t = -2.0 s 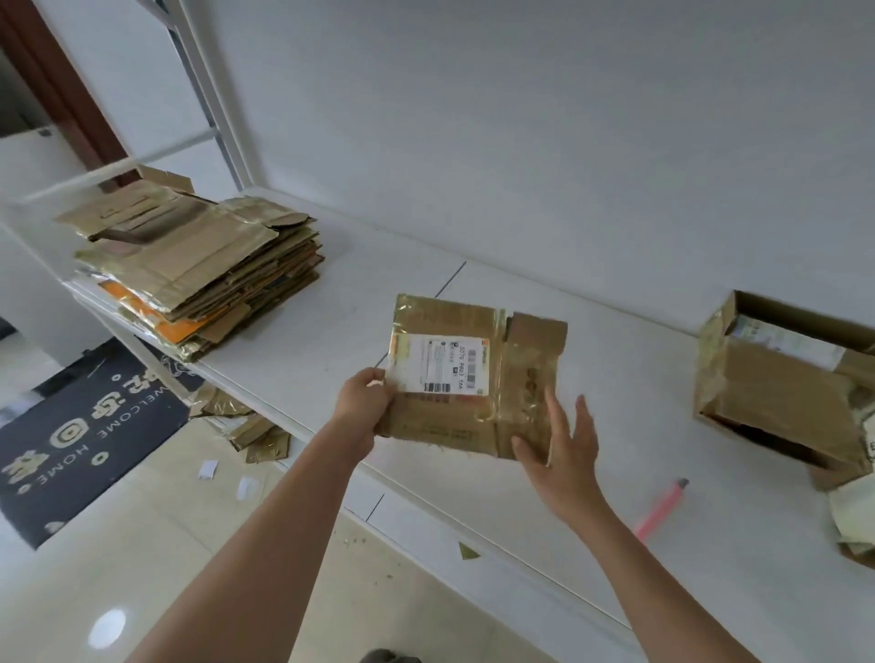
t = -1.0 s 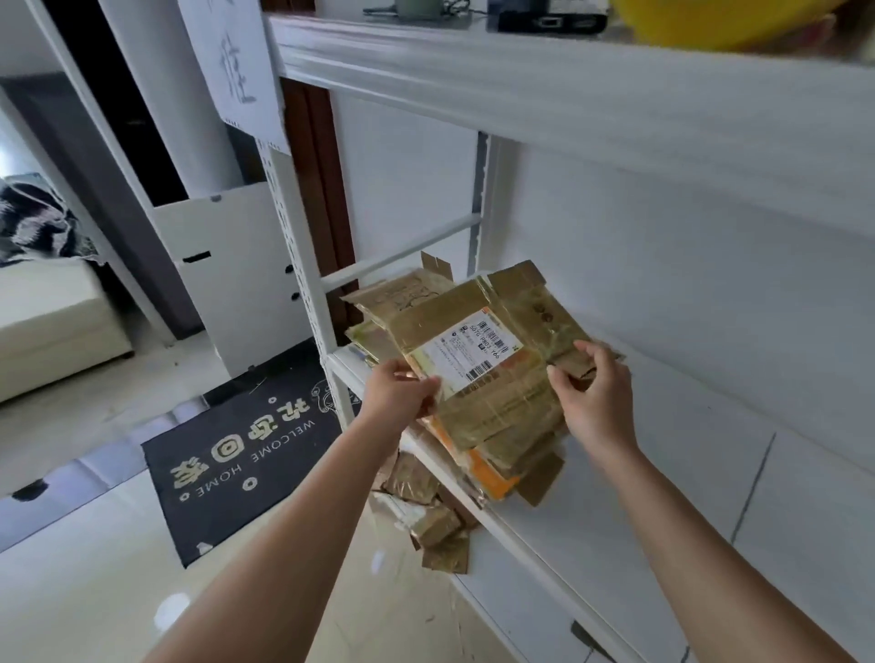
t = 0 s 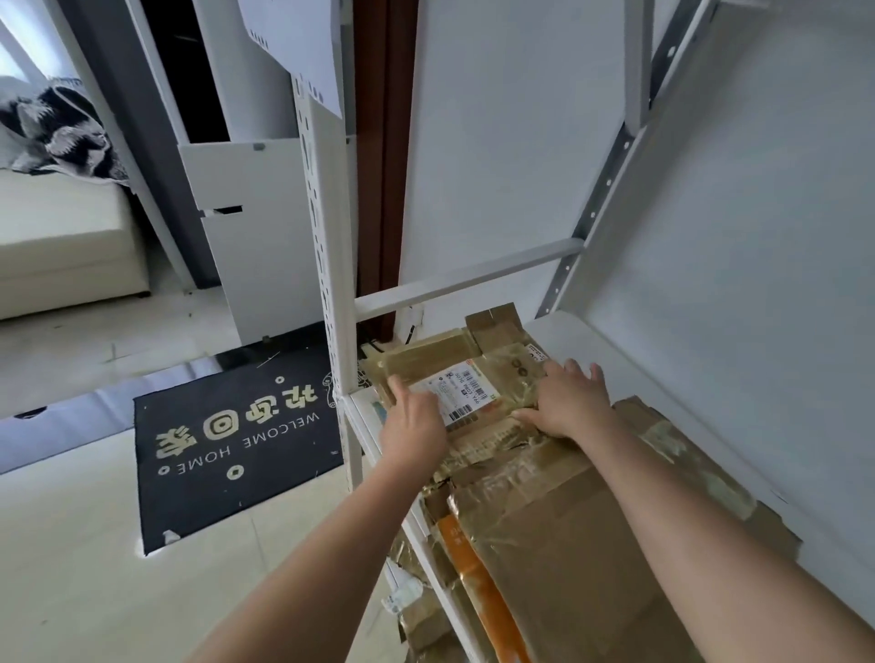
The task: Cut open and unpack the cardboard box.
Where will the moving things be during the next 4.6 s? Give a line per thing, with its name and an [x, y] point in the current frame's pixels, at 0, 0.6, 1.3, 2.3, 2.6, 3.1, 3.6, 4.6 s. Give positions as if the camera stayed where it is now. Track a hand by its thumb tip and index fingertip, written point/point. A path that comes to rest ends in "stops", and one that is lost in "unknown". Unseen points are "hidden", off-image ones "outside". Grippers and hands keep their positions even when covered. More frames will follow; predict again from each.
flattened brown cardboard box with shipping label: [468, 384] [464, 385] [494, 371] stops
left hand: [420, 424]/[430, 405] [445, 413]/[437, 388] outside/[813, 649] outside outside unknown
right hand: [513, 412]/[544, 404] [499, 393]/[520, 385] outside unknown

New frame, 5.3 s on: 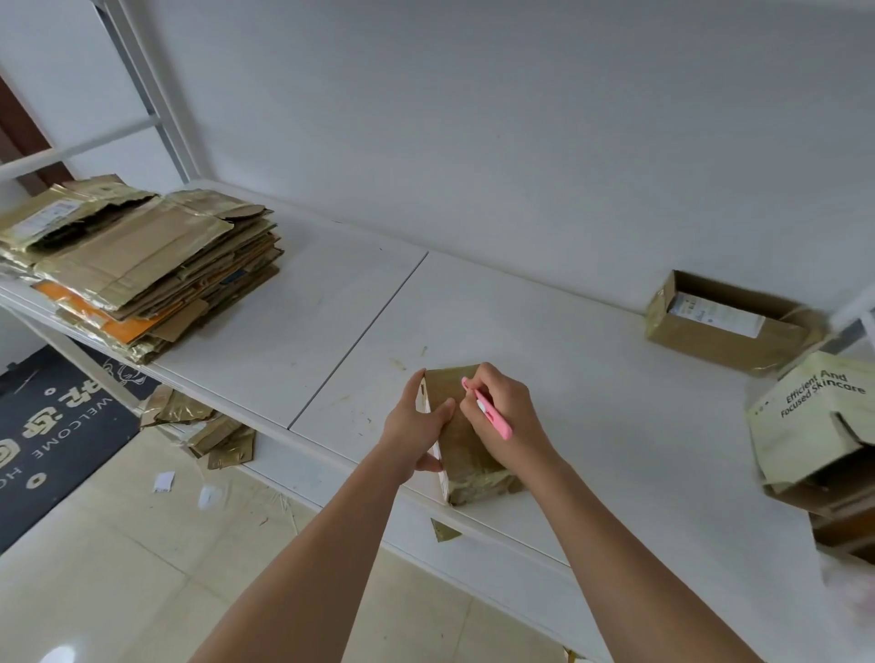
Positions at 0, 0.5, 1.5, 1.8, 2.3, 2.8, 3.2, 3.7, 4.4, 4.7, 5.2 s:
small brown cardboard box with 7108 sticker: [468, 437] [466, 433] [500, 447] [500, 446] [498, 449] [498, 451] [495, 444] [507, 436] [485, 461] [485, 467] [484, 468]
pink utility knife: [487, 409] [525, 470] [625, 508] [603, 519] [596, 527] [579, 562] [614, 584] [566, 513] [605, 492] [596, 477] [600, 484]
left hand: [452, 401]/[426, 370] [453, 402]/[429, 371] [485, 416]/[492, 386] [504, 441]/[495, 388] [502, 442]/[495, 390] [505, 443]/[496, 390] [511, 442]/[458, 373] [483, 415]/[445, 373] [510, 466]/[498, 392] [511, 477]/[500, 396] [512, 478]/[504, 398]
right hand: [469, 388]/[478, 397] [492, 453]/[502, 466] [604, 473]/[593, 481] [579, 475]/[578, 493] [575, 483]/[574, 505] [562, 512]/[565, 532] [587, 521]/[586, 538] [545, 464]/[545, 475] [580, 447]/[580, 461] [568, 438]/[568, 452] [574, 446]/[574, 459]

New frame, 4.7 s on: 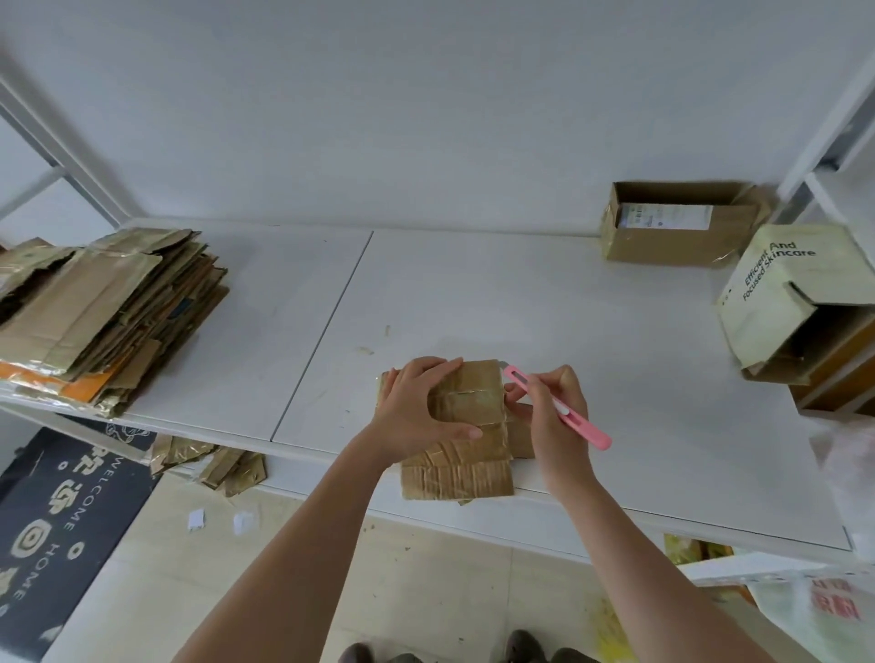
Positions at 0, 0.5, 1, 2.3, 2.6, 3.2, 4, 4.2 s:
small brown cardboard box with 7108 sticker: [458, 427] [457, 428] [458, 432] [457, 424] [426, 415] [421, 411] [437, 404] [438, 406]
pink utility knife: [558, 407] [561, 413] [567, 422] [596, 429] [556, 420] stops
left hand: [483, 430]/[459, 355] [484, 430]/[463, 356] [487, 435]/[467, 360] [437, 377]/[407, 378] [411, 375]/[386, 400] [404, 395]/[400, 420] [410, 393]/[381, 377] [429, 382]/[389, 382]
right hand: [530, 377]/[531, 391] [536, 384]/[537, 396] [537, 394]/[541, 408] [612, 435]/[596, 406] [506, 398]/[494, 368] [408, 402]/[440, 374] [466, 386]/[455, 366] [449, 414]/[447, 399]

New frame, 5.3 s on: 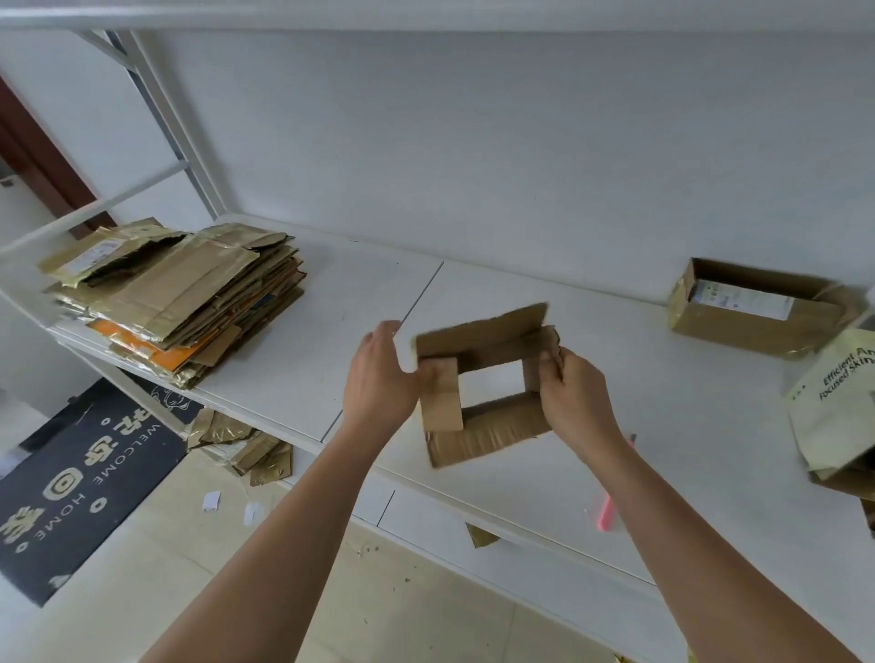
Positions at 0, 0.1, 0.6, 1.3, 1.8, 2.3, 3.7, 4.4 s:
small brown cardboard box with 7108 sticker: [488, 387] [489, 375] [457, 387] [440, 436] [375, 386] [149, 347] [141, 283] [135, 247]
left hand: [440, 359]/[397, 320] [464, 369]/[393, 334] [379, 423]/[392, 379] [391, 450]/[384, 444] [312, 428]/[309, 422] [57, 398]/[67, 399] [102, 304]/[105, 276] [107, 245]/[130, 236]
right hand: [545, 350]/[539, 379] [549, 355]/[537, 378] [519, 401]/[494, 363] [492, 474]/[476, 466] [425, 396]/[432, 390] [174, 325]/[196, 289] [146, 277]/[158, 259] [164, 233]/[180, 214]

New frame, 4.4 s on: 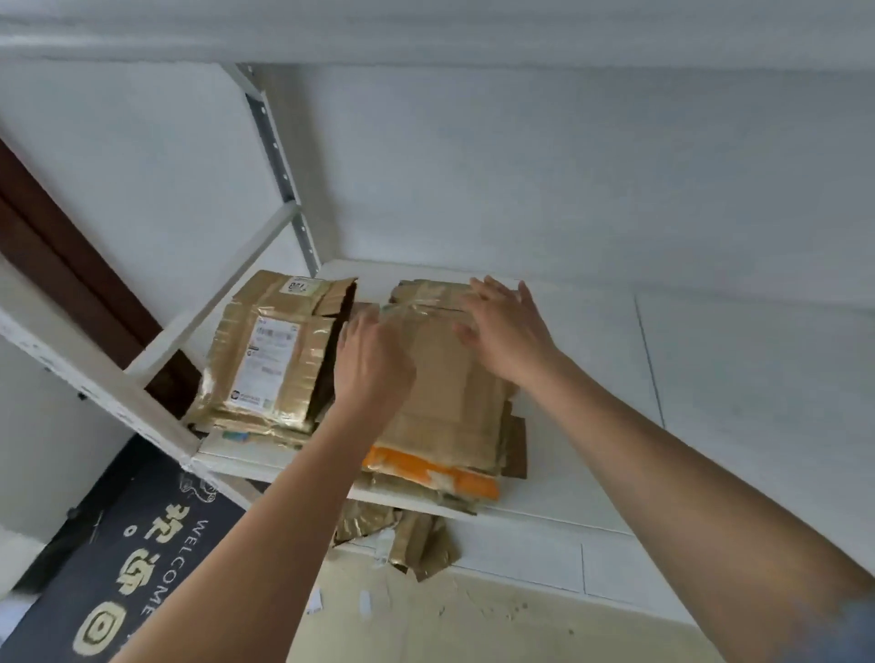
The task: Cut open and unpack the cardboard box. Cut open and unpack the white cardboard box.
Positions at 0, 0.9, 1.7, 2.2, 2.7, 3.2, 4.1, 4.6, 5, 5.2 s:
left hand: [391, 347]/[400, 327] outside outside outside outside outside outside outside outside outside
right hand: [456, 319]/[453, 289] outside outside outside outside outside outside outside outside outside

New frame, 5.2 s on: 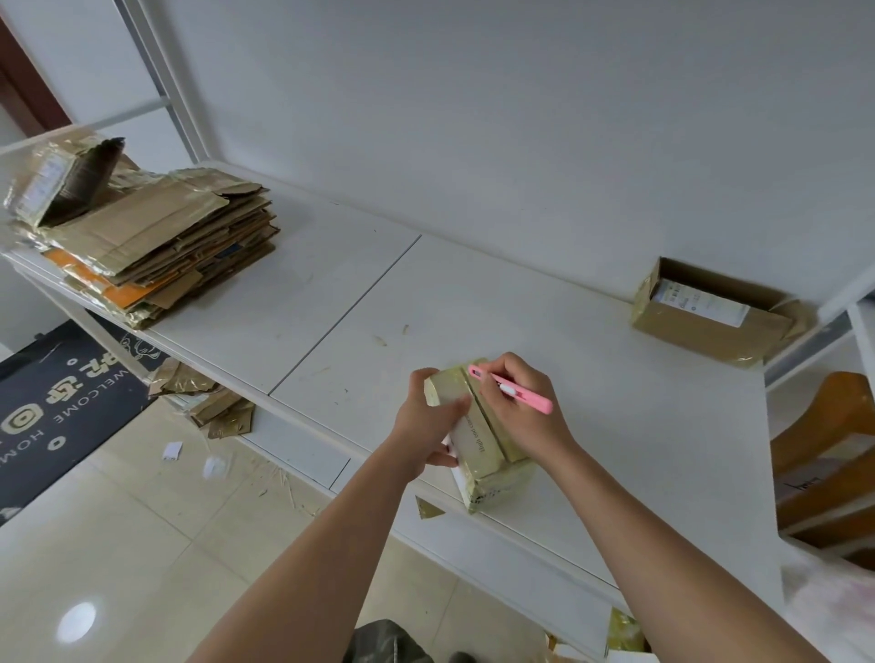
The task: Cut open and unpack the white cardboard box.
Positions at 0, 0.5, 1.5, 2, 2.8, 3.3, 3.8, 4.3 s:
pink utility knife: [511, 390] [521, 399] [591, 485] [651, 493] [624, 436] [623, 435] [633, 464] [652, 502]
white skincare cardboard box: [477, 432] [484, 434] [478, 434] [498, 432] [504, 419] [505, 421] stops
left hand: [466, 396]/[444, 376] [465, 397]/[445, 378] [468, 398]/[445, 380] [479, 398]/[431, 406] [502, 414]/[486, 372] [501, 417]/[486, 374] stops
right hand: [483, 376]/[488, 383] [489, 386]/[497, 397] [537, 461]/[547, 475] [597, 445]/[594, 448] [579, 404]/[577, 412] [578, 404]/[578, 413] [578, 426]/[585, 444] [590, 458]/[598, 474]

